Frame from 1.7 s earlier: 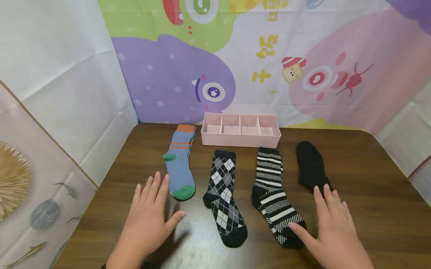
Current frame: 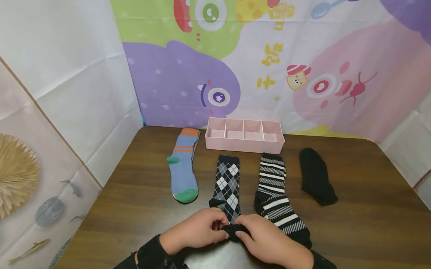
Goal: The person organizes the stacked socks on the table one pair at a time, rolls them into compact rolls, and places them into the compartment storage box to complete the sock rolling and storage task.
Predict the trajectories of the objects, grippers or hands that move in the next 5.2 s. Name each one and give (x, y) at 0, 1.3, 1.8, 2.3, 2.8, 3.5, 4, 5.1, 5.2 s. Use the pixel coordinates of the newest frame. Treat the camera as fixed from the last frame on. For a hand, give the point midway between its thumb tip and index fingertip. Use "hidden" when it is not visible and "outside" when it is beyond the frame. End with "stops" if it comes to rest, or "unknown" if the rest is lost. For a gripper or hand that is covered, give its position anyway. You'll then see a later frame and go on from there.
left hand: (225, 229) (220, 225) (220, 226) (219, 222) stops
right hand: (231, 226) (233, 232) (232, 227) (230, 223) (228, 225) (229, 213) stops

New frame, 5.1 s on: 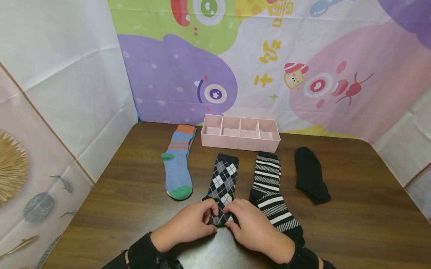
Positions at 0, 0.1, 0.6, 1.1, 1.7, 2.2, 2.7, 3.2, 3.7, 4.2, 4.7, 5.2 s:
black and grey argyle socks: (223, 192) (223, 192) (223, 193) (220, 193) (220, 194) (223, 194) (223, 196) (223, 196) (223, 198) stops

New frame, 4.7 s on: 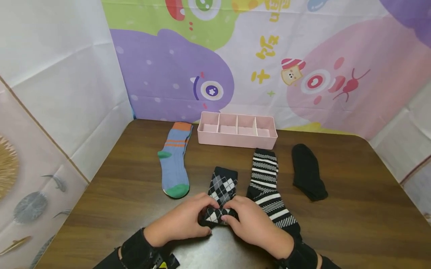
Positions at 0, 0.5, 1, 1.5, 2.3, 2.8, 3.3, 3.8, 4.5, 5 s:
black and grey argyle socks: (222, 198) (221, 199) (220, 198) (221, 202) (218, 207) (219, 206) stops
left hand: (213, 215) (214, 212) (215, 209) (213, 206) (209, 207) (208, 202) (207, 202) (213, 210) (214, 214) (212, 208)

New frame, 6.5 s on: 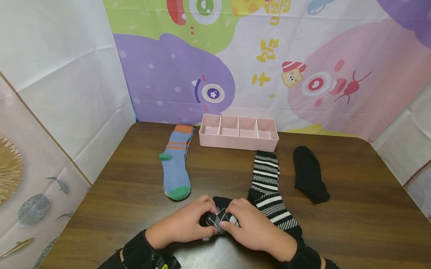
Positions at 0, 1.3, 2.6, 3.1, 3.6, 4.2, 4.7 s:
left hand: (216, 218) (217, 210) (215, 202) (218, 210) (218, 208) (217, 205) (219, 220)
right hand: (221, 217) (221, 219) (221, 209) (221, 208) (221, 209) (218, 217) (218, 221)

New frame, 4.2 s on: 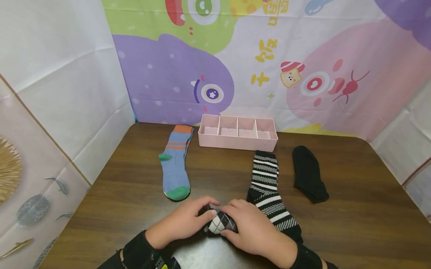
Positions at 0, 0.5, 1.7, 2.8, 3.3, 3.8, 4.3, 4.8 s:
black and grey argyle socks: (220, 221) (217, 223) (218, 221) (216, 221) (224, 219) (228, 221) (230, 219) (227, 213)
left hand: (217, 205) (218, 220) (212, 210) (216, 209) (220, 209) (221, 214) stops
right hand: (217, 217) (217, 221) (220, 214) (220, 215) (221, 212) (219, 207) (227, 211) (224, 204)

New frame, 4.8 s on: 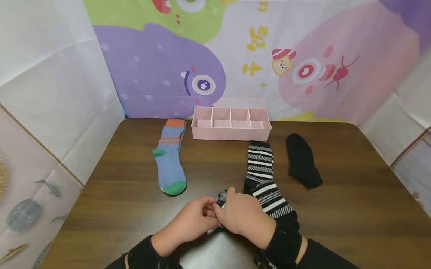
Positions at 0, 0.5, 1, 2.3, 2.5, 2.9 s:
black and grey argyle socks: (224, 205) (223, 209) (222, 212) (223, 209) (220, 209) (215, 213)
left hand: (218, 208) (204, 184) (195, 121) (196, 116) stops
right hand: (221, 197) (220, 198) (217, 200) (218, 204) (216, 206) (211, 210)

